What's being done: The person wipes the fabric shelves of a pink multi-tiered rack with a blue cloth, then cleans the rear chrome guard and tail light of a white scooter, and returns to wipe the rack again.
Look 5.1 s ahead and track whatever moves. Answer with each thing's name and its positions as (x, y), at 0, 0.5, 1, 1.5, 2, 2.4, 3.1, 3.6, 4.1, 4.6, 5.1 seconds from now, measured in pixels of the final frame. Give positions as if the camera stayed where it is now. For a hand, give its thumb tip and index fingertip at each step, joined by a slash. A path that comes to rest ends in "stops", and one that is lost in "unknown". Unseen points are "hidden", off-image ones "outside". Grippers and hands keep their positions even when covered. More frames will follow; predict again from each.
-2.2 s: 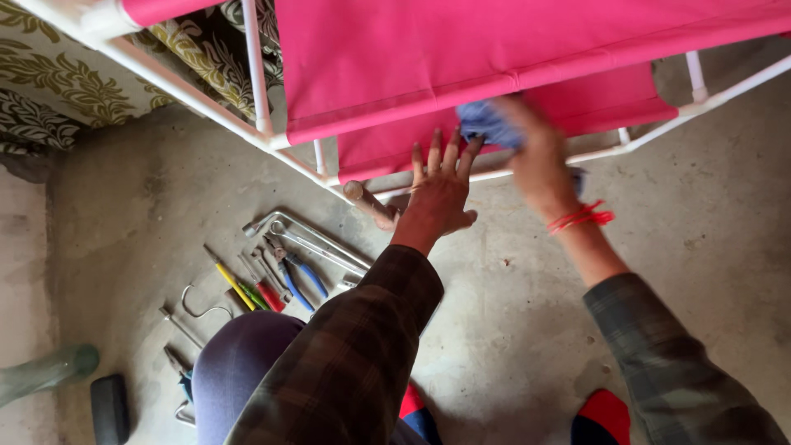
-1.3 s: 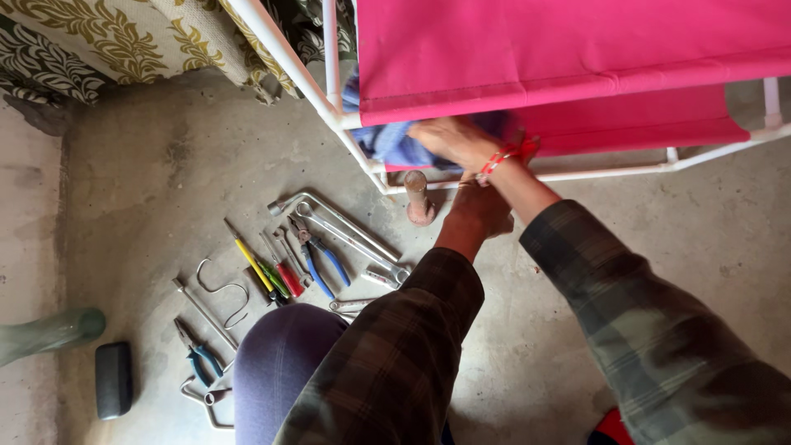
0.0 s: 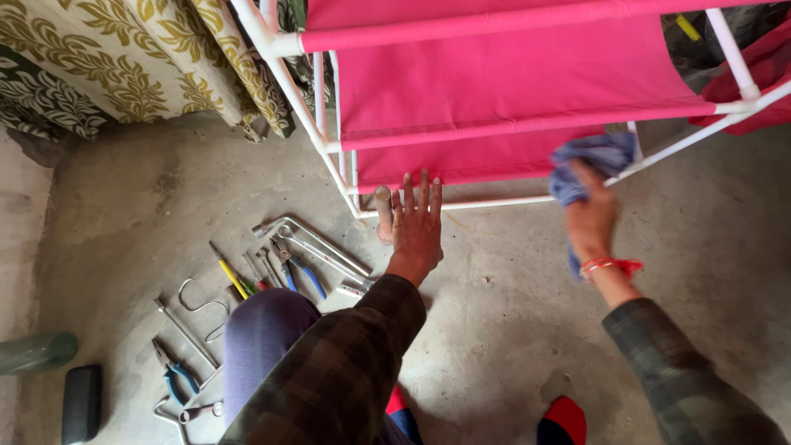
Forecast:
blue striped cloth: (588, 164) (505, 173) (460, 201) (570, 171) (456, 188) (567, 179) (587, 215) (458, 241) (432, 231) (428, 251) (426, 248)
wooden-handled hammer: (384, 214) (384, 214) (384, 214) (384, 214) (384, 214) (384, 214) (384, 214) (384, 214) (357, 226) (327, 239) (294, 253)
left hand: (429, 243)/(433, 180) (429, 243)/(427, 182) (434, 252)/(429, 190) (436, 256)/(427, 185) (432, 253)/(427, 190) (435, 236)/(426, 180) (434, 238)/(449, 171) (437, 224)/(449, 173) (399, 199)/(384, 170) (384, 216)/(375, 212) (249, 214)/(247, 210)
right hand: (574, 180)/(566, 156) (540, 165)/(536, 146) (476, 205)/(455, 181) (570, 180)/(556, 149) (505, 225)/(467, 204) (589, 205)/(567, 169) (602, 233)/(610, 206) (462, 233)/(451, 205) (442, 230)/(428, 199) (443, 251)/(425, 211) (449, 251)/(430, 209)

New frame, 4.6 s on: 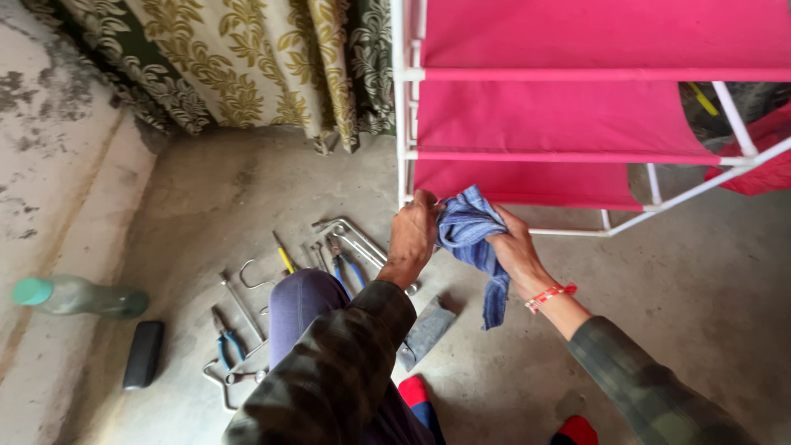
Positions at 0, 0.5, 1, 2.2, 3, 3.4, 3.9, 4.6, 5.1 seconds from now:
blue striped cloth: (473, 235) (474, 229) (357, 234) (286, 233) (442, 231) (484, 196) (456, 181) (514, 188) (518, 187)
wooden-handled hammer: (386, 219) (359, 225) (275, 229) (269, 245) (258, 204) stops
left hand: (437, 205)/(429, 201) (334, 184)/(333, 181) (246, 188)/(245, 181) (253, 202)/(237, 171) (409, 230)/(405, 195) (428, 239)/(432, 187) (414, 238)/(422, 200) (415, 238)/(424, 193) (416, 236)/(425, 191)
right hand: (486, 235)/(474, 202) (494, 232)/(480, 198) (382, 234)/(361, 204) (307, 226)/(272, 198) (465, 235)/(443, 200) (501, 199)/(494, 167) (455, 231)/(430, 186) (496, 226)/(481, 188) (528, 230)/(502, 193)

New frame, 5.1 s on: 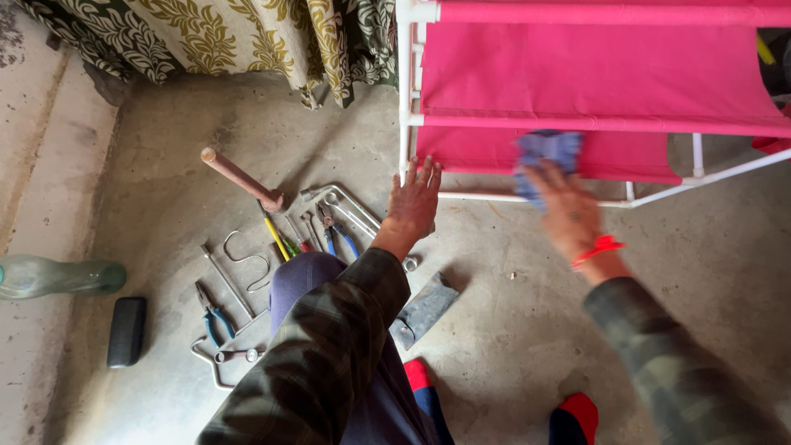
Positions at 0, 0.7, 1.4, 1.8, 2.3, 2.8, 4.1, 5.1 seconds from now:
blue striped cloth: (546, 159) (543, 154) (448, 153) (588, 182) (480, 154) (547, 173) (534, 218) (537, 186)
left hand: (425, 212)/(437, 160) (463, 222)/(473, 166) (464, 226)/(470, 169) (465, 233)/(474, 163) (464, 234)/(475, 164) (462, 233)/(477, 166) (454, 225)/(478, 164) (539, 221)/(531, 163)
right hand: (554, 209)/(527, 165) (565, 196)/(549, 144) (477, 151)/(470, 135) (619, 130)/(627, 125) (502, 132)/(500, 142) (556, 175)/(559, 135) (548, 209)/(548, 195) (548, 184)/(546, 173)

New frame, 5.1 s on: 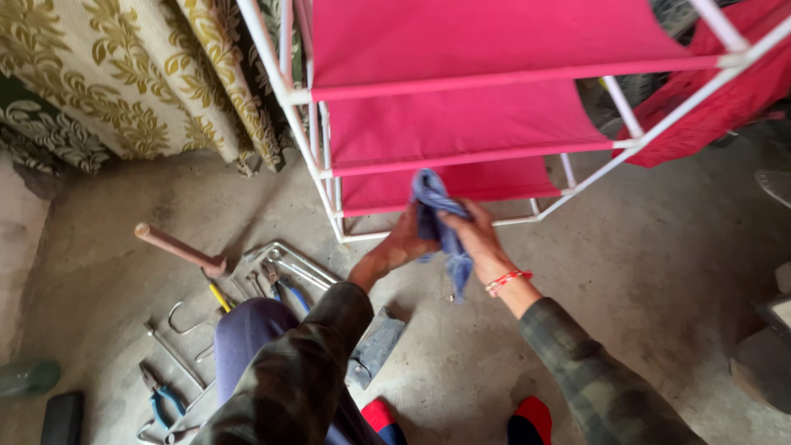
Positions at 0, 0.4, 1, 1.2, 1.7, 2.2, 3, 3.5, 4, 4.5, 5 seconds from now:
blue striped cloth: (436, 216) (410, 218) (419, 225) (421, 218) (444, 207) (509, 161) (430, 184) (518, 171) (533, 166) (731, 149) outside
left hand: (442, 246)/(432, 197) (407, 229)/(400, 205) (406, 218)/(411, 205) (407, 217)/(410, 202) (423, 207)/(418, 195) (371, 225)/(378, 171) (363, 235)/(372, 181) (372, 235)/(372, 179) (470, 217)/(468, 132) (551, 187)/(574, 69) (732, 213)/outside
right hand: (443, 213)/(443, 204) (397, 237)/(409, 198) (407, 224)/(417, 192) (410, 221)/(421, 187) (432, 212)/(445, 173) (498, 198)/(506, 149) (437, 220)/(427, 171) (515, 217)/(515, 157) (529, 219)/(527, 151) (689, 208)/(742, 110) outside

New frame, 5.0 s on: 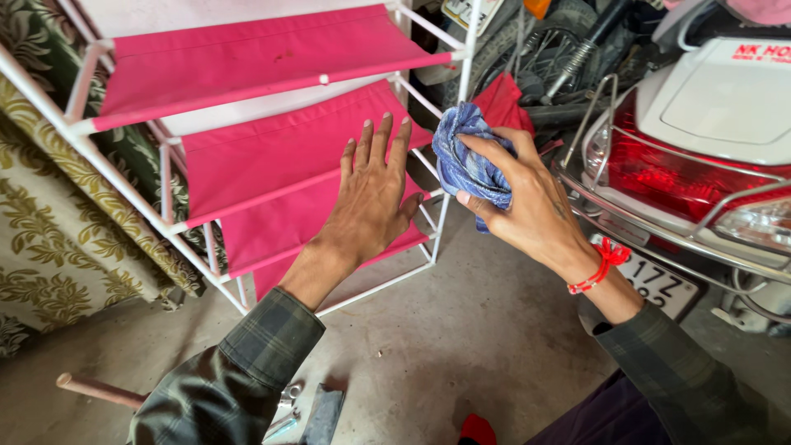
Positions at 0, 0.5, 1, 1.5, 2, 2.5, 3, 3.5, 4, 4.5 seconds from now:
blue striped cloth: (470, 158) (563, 170) (698, 187) outside outside outside outside outside (737, 286) outside
left hand: (416, 202)/(402, 120) (499, 208)/(506, 123) (586, 215)/(609, 128) (739, 247)/(767, 167) (717, 242)/(759, 174) (713, 250)/(777, 177) (707, 246)/(760, 186) (702, 242)/(743, 193) (693, 237)/(756, 182) (696, 239)/(742, 182)
right hand: (461, 197)/(465, 137) (547, 212)/(564, 151) (664, 222)/(704, 157) outside outside (760, 300)/outside outside outside (698, 321)/(725, 272) outside

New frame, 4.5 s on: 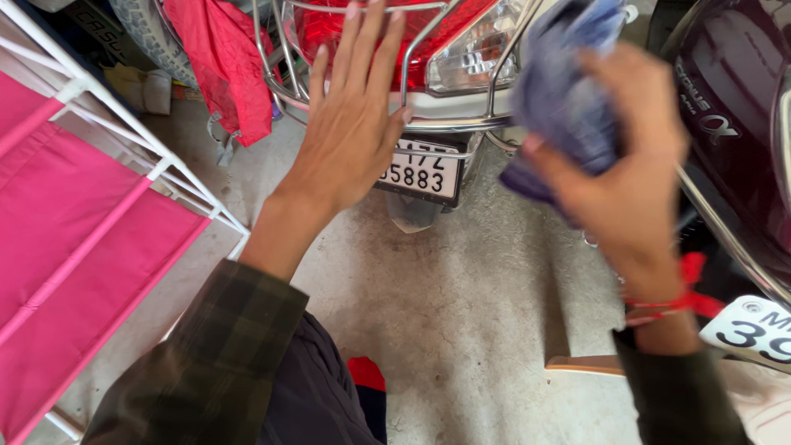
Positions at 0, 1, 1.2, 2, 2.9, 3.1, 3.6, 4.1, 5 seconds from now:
blue striped cloth: (566, 99) (409, 159) (465, 22) (364, 51) (331, 69) (268, 76) (282, 91) (504, 72) (440, 51)
left hand: (407, 107)/(395, 10) (360, 157)/(375, 114) (377, 149)/(378, 116) (346, 172)/(350, 127) (312, 179)/(304, 115) (308, 182)/(295, 125) (306, 192)/(290, 148) (318, 170)/(290, 89) (397, 149)/(379, 62)
right hand: (527, 148)/(567, 69) (412, 219)/(394, 144) (440, 94)/outside (375, 126)/(336, 46) (342, 142)/(306, 73) (295, 123)/(257, 56) (312, 160)/(260, 107) (474, 126)/(511, 52) (433, 144)/(423, 64)

